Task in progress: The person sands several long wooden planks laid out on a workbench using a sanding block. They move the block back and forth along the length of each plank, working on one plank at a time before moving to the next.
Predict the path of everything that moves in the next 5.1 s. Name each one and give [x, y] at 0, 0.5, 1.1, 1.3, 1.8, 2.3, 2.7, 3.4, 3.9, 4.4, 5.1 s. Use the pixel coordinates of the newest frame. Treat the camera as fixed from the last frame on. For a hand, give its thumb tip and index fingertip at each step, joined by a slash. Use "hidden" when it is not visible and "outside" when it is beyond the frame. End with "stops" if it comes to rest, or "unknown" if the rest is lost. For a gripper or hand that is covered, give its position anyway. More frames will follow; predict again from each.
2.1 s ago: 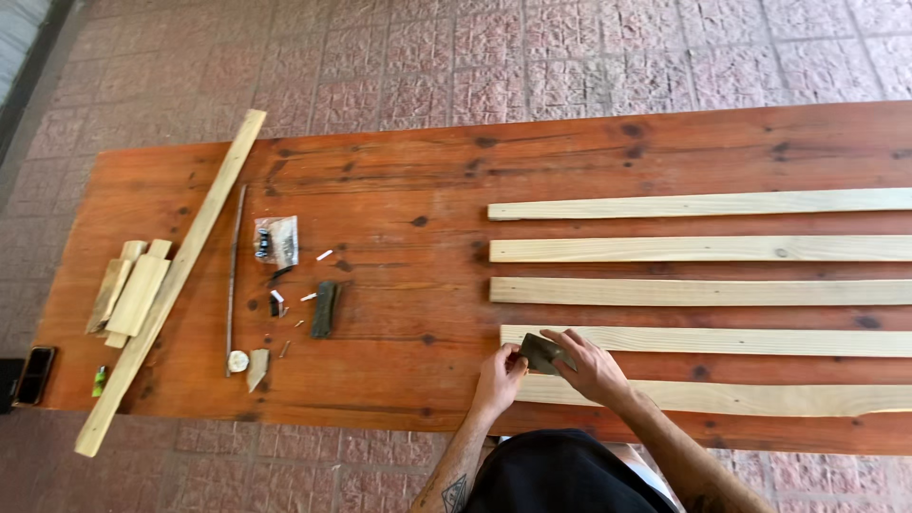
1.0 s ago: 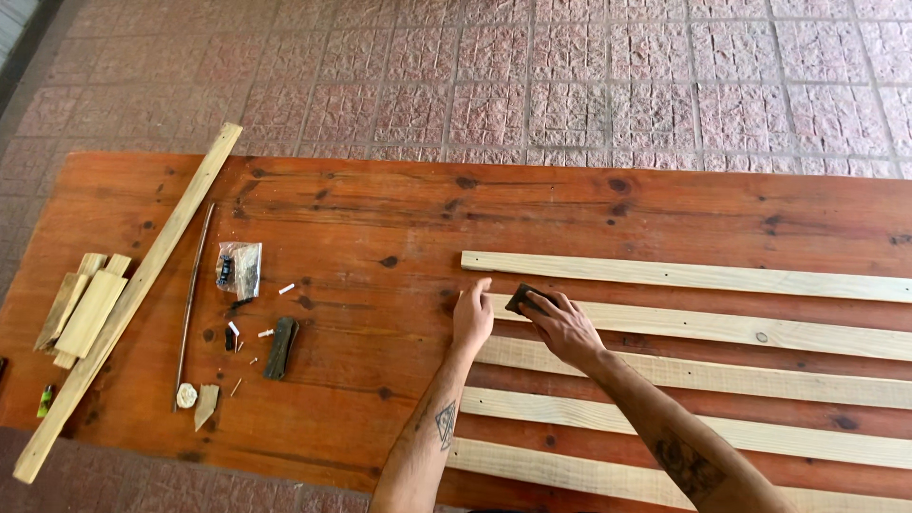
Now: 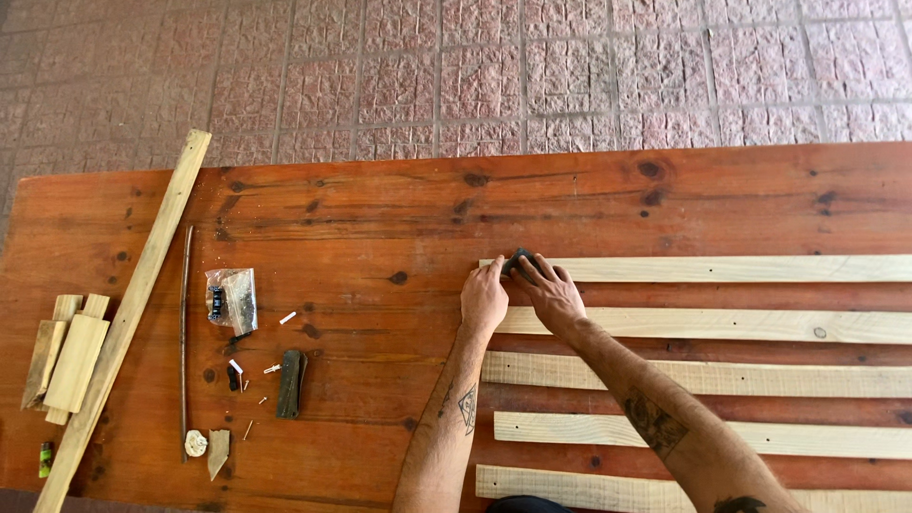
dark gray sanding block: [519, 262] [539, 261] [551, 263] [573, 276] [586, 274] [600, 267] [618, 259] [636, 277] [654, 271] [672, 260] [686, 265]
left hand: [494, 279]/[503, 256] [502, 292]/[514, 276] [517, 290]/[521, 277] [528, 291]/[532, 271] [555, 295]/[561, 270] [575, 293]/[579, 270] [584, 295]/[587, 271] [603, 297]/[609, 272] [621, 297]/[621, 270] [631, 298]/[633, 274] [669, 302]/[654, 275]
right hand: [534, 292]/[511, 273] [549, 292]/[531, 269] [561, 292]/[544, 273] [583, 305]/[565, 289] [598, 301]/[580, 288] [615, 296]/[594, 281] [632, 291]/[611, 273] [653, 309]/[630, 292] [667, 301]/[646, 282] [681, 294]/[662, 270] [693, 299]/[673, 274]

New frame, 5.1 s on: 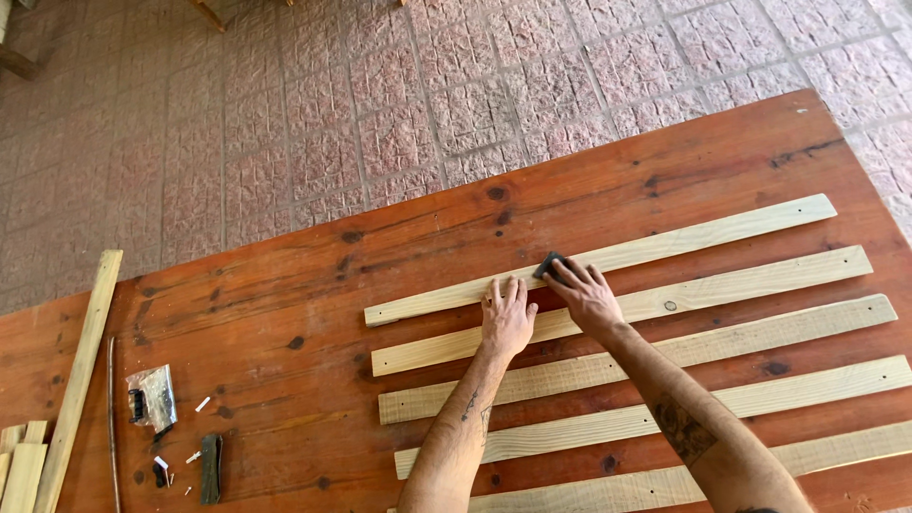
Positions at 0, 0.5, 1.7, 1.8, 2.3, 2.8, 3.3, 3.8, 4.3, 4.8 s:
dark gray sanding block: [550, 265] [585, 253] [627, 243] [612, 247] [649, 242] [664, 247] [667, 251] [667, 247] [685, 227] [732, 211]
left hand: [537, 304]/[524, 282] [545, 296]/[535, 281] [577, 284]/[574, 269] [577, 281]/[574, 270] [586, 286]/[577, 268] [593, 293]/[587, 266] [589, 292]/[587, 266] stops
right hand: [565, 295]/[541, 276] [601, 284]/[577, 262] [648, 275]/[621, 254] [631, 276]/[604, 257] [665, 272]/[641, 251] [684, 276]/[658, 257] [687, 277]/[662, 263] [687, 277]/[660, 257] [698, 255]/[676, 236] [741, 241]/[723, 217]

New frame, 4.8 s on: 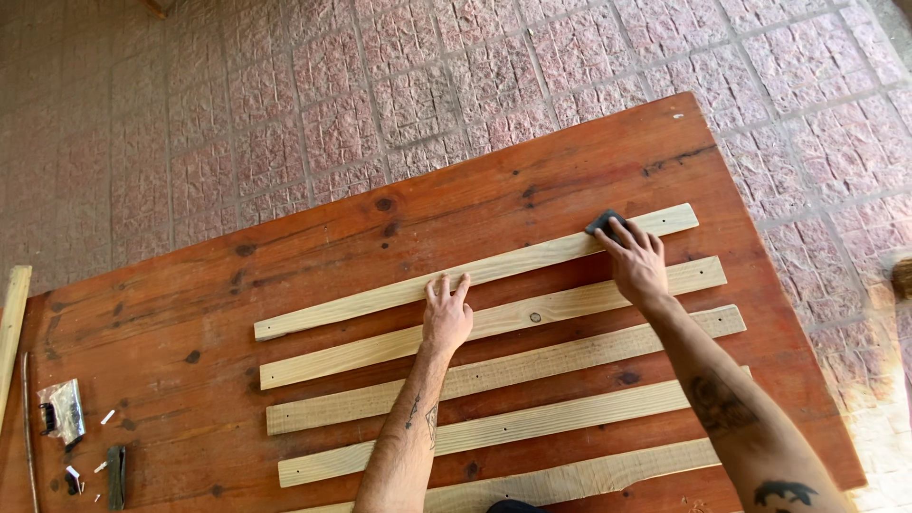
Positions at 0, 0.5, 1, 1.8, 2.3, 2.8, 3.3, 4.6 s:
dark gray sanding block: [604, 224] [618, 232] [601, 246] [659, 218] [664, 224] [652, 226] [647, 212] [562, 329]
left hand: [465, 307]/[467, 276] [469, 300]/[470, 277] [575, 284]/[578, 254] [590, 274]/[597, 246] [588, 276]/[597, 247] [588, 277]/[597, 247] [586, 279]/[596, 247] [459, 376]/[455, 348]
right hand: [613, 253]/[595, 230] [630, 260]/[610, 239] [613, 274]/[591, 255] [667, 250]/[651, 224] [676, 253]/[655, 232] [667, 256]/[641, 234] [657, 239]/[636, 220] [579, 358]/[549, 335]

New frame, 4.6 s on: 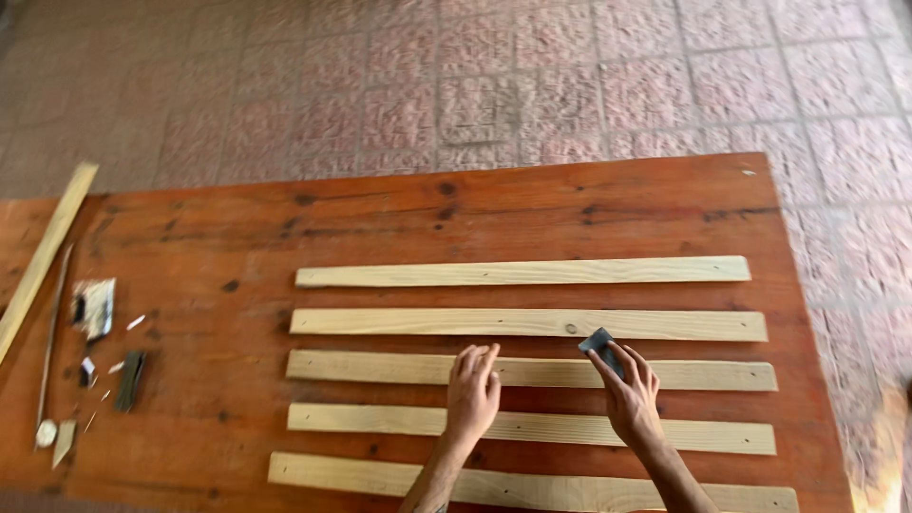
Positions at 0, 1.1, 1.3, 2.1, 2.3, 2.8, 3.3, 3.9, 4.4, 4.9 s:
dark gray sanding block: [601, 351] [321, 322] [316, 315] [329, 324] [350, 328] [348, 329] [353, 327] [361, 323] [384, 314] [414, 318]
left hand: [492, 371]/[496, 343] [302, 337]/[291, 303] [302, 342]/[293, 305] [305, 350]/[315, 318] [308, 352]/[322, 328] [316, 349]/[325, 328] [321, 347]/[336, 329] [329, 348]/[342, 329] [334, 352]/[343, 329] [345, 355]/[354, 331]
right hand: [611, 382]/[589, 352] [330, 344]/[316, 334] [326, 338]/[307, 328] [335, 351]/[320, 343] [363, 355]/[342, 341] [362, 357]/[340, 345] [365, 352]/[345, 341] [372, 350]/[354, 335] [393, 347]/[374, 322] [423, 349]/[403, 326]

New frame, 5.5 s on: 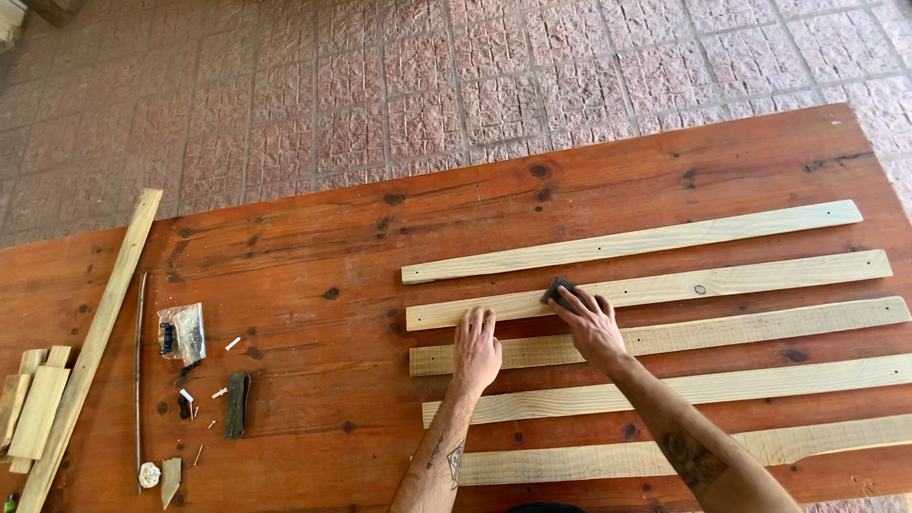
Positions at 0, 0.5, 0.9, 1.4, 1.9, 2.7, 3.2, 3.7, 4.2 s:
dark gray sanding block: [557, 291] [567, 302] [547, 304] [575, 296] [595, 286] [581, 293] [623, 279] [655, 294] [661, 299]
left hand: [492, 340]/[493, 314] [504, 335]/[503, 309] [509, 334]/[504, 309] [549, 328]/[549, 302] [557, 326]/[561, 300] [557, 335]/[560, 303] [560, 338]/[560, 306] [571, 330]/[567, 303] [632, 318]/[626, 289]
right hand: [575, 325]/[548, 301] [587, 328]/[562, 317] [569, 331]/[545, 323] [595, 321]/[569, 311] [613, 314]/[586, 298] [600, 325]/[572, 306] [636, 310]/[613, 290] [675, 322]/[647, 304] [685, 325]/[656, 316]

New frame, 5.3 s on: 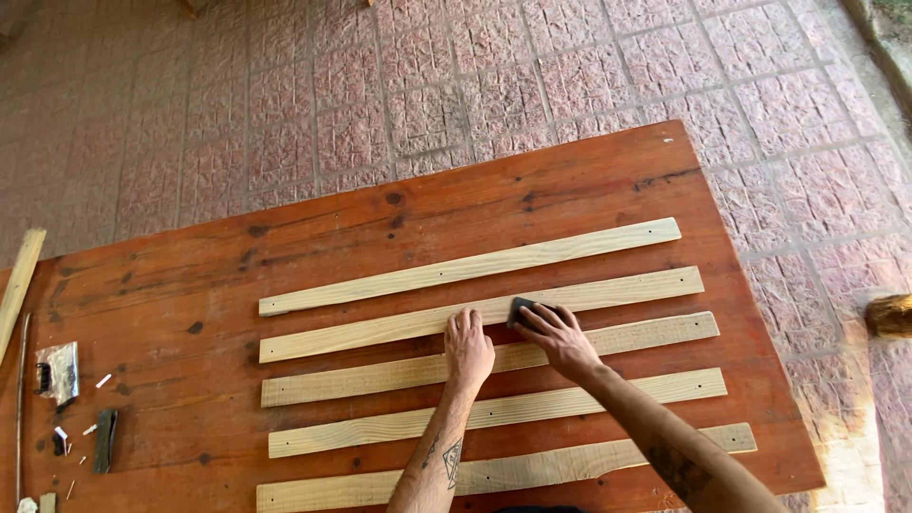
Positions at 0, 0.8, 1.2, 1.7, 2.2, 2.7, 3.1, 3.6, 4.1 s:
dark gray sanding block: [522, 312] [582, 287] [565, 305] [575, 297] [621, 276] [654, 275] [650, 293] [647, 291] [668, 276]
left hand: [481, 336]/[479, 315] [499, 340]/[497, 307] [499, 339]/[499, 308] [508, 337]/[501, 305] [570, 330]/[577, 304] [568, 336]/[576, 307] [566, 338]/[577, 306] [562, 337]/[576, 307] [559, 333]/[573, 307]
right hand: [540, 338]/[514, 327] [598, 316]/[572, 297] [583, 335]/[557, 317] [589, 328]/[564, 307] [630, 309]/[609, 285] [663, 307]/[642, 280] [665, 326]/[639, 303] [662, 325]/[636, 299] [677, 306]/[656, 280]

